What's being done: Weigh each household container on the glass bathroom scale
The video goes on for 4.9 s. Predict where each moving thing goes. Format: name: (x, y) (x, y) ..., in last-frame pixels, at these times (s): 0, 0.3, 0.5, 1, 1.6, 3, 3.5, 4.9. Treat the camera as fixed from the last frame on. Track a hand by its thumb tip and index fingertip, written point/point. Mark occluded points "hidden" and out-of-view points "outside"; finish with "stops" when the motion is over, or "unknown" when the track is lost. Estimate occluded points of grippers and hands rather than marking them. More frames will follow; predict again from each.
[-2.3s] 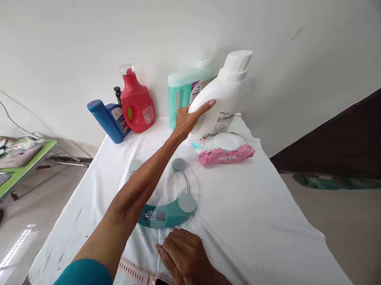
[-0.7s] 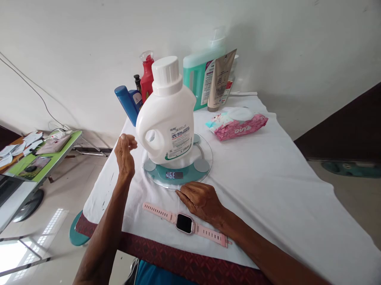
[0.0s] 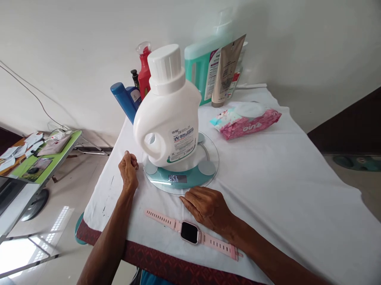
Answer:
white laundry detergent jug: (168, 120) (168, 120) (170, 127) (129, 89) (135, 102) (134, 96) stops
pink wet wipes pack: (246, 121) (246, 121) (246, 121) (246, 121) (246, 121) (195, 118) (175, 150) (177, 147)
left hand: (127, 150)/(135, 162) (146, 151)/(140, 135) (156, 129)/(151, 143) (117, 88)/(114, 106) (124, 101)/(123, 111) (192, 119)/(177, 110) (152, 141)/(149, 136) (174, 159)/(155, 132)

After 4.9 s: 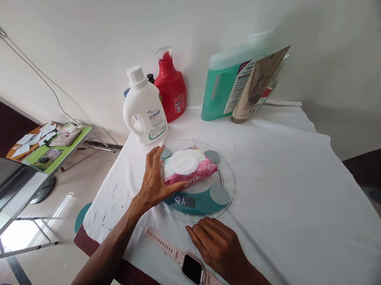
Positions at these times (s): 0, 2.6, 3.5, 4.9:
pink wet wipes pack: (188, 167) (141, 165) stops
translucent jug of green cleaner: (232, 83) (217, 77) hidden (186, 143)
left hand: (183, 181)/(165, 148) (204, 66)/(189, 88) unknown

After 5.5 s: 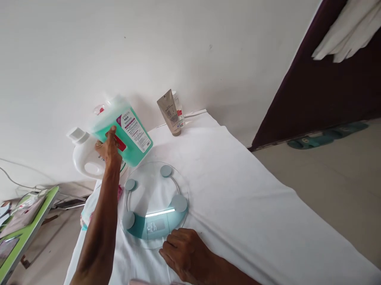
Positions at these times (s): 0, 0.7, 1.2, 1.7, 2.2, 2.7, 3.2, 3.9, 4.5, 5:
beige squeeze tube: (170, 112) (170, 112) (170, 110) (155, 137) (132, 178) (133, 176) (133, 176) (133, 176) (137, 131) (140, 135)
left hand: (113, 126)/(110, 138) (138, 132)/(110, 127) (169, 104)/(163, 114) unknown

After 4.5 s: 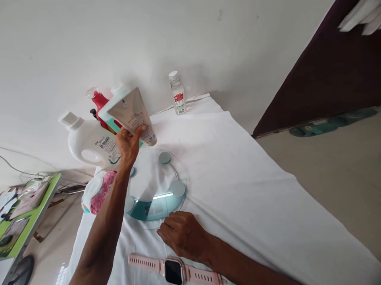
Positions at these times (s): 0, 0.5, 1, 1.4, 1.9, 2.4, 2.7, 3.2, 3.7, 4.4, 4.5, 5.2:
beige squeeze tube: (133, 116) (138, 121) (138, 125) stops
small clear bottle with red label: (178, 93) (178, 93) (178, 93) (180, 102) (147, 165) (139, 174) (138, 175) (138, 175) (138, 175) (138, 175) (138, 175) (154, 158)
left hand: (143, 127)/(139, 130) (143, 126)/(127, 123) (190, 68)/(171, 66) (188, 81)/(177, 79) (146, 148)/(138, 134) (135, 166)/(129, 151) (123, 183)/(111, 163) (122, 194)/(123, 195) (119, 199)/(119, 192) (122, 198)/(120, 187) (123, 197)/(120, 186) (126, 196)/(120, 185)
right hand: (162, 226)/(170, 238) (163, 227)/(169, 238) (159, 231)/(167, 237) (160, 231)/(167, 237) (160, 229)/(170, 238) (155, 232)/(167, 239) (156, 231)/(168, 241) (157, 232)/(168, 246) (160, 231)/(171, 248) (165, 232)/(172, 246) (164, 229)/(170, 242) (143, 168)/(154, 158)

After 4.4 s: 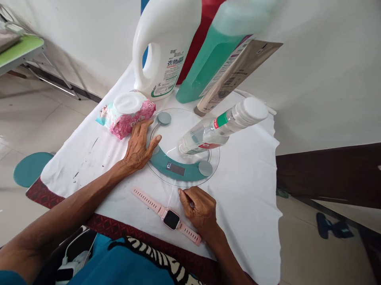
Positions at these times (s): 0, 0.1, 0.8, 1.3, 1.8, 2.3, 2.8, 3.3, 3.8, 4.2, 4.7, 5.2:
beige squeeze tube: (235, 75) (235, 75) (235, 75) (235, 75) (235, 75) (232, 75) (238, 119) (234, 121) (233, 118) stops
small clear bottle with red label: (217, 131) (217, 131) (236, 127) (262, 98) (280, 79) (285, 75) stops
left hand: (158, 136)/(155, 123) (159, 136)/(155, 122) (158, 136)/(155, 120) (160, 137)/(157, 120) (159, 137)/(157, 121) (160, 136)/(157, 121) (162, 137)/(156, 122) (160, 135)/(155, 121) (166, 137)/(159, 123) (168, 139)/(160, 124) (169, 142)/(158, 127) (237, 140)/(212, 129)
right hand: (182, 190)/(185, 203) (189, 190)/(191, 201) (215, 128)/(226, 126) unknown

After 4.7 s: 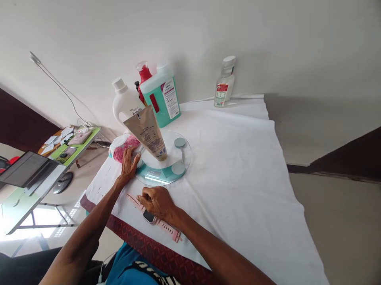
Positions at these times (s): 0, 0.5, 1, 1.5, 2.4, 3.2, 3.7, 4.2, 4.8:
translucent jug of green cleaner: (162, 98) (162, 98) (162, 98) (162, 98) hidden (136, 92) (142, 126) stops
beige squeeze tube: (147, 133) (146, 131) (171, 78) (206, 76) stops
left hand: (139, 155)/(138, 149) (158, 141)/(152, 139) (185, 90)/(179, 91) (209, 83)/(207, 83) unknown

